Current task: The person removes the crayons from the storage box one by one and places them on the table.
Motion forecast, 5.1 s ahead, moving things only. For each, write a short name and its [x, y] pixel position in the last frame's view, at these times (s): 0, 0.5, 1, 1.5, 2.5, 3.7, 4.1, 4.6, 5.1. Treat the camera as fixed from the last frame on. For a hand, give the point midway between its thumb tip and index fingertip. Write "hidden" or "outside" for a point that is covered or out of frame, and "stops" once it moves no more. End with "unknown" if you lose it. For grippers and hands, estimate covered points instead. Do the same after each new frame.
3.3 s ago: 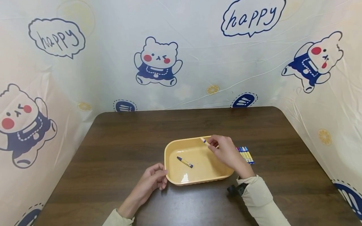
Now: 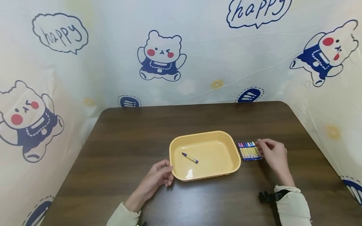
dark blue crayon: [190, 158] [190, 158] [190, 158] [189, 157] [187, 157] [195, 147] [200, 143] [219, 138] [259, 137]
right hand: [253, 141] [230, 140] [194, 143] [187, 160] [185, 158] [192, 149] [196, 145] [215, 140] [253, 140]

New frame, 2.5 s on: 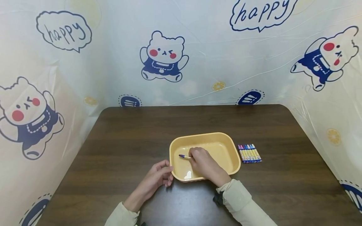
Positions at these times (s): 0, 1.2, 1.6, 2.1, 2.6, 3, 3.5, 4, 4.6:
dark blue crayon: [187, 158] [196, 148] [201, 144] [220, 139] [259, 139] [263, 149] [261, 152] [259, 153] hidden
right hand: [185, 159] [192, 150] [197, 145] [216, 141] [254, 142] [259, 149] [257, 153] [255, 152] unknown

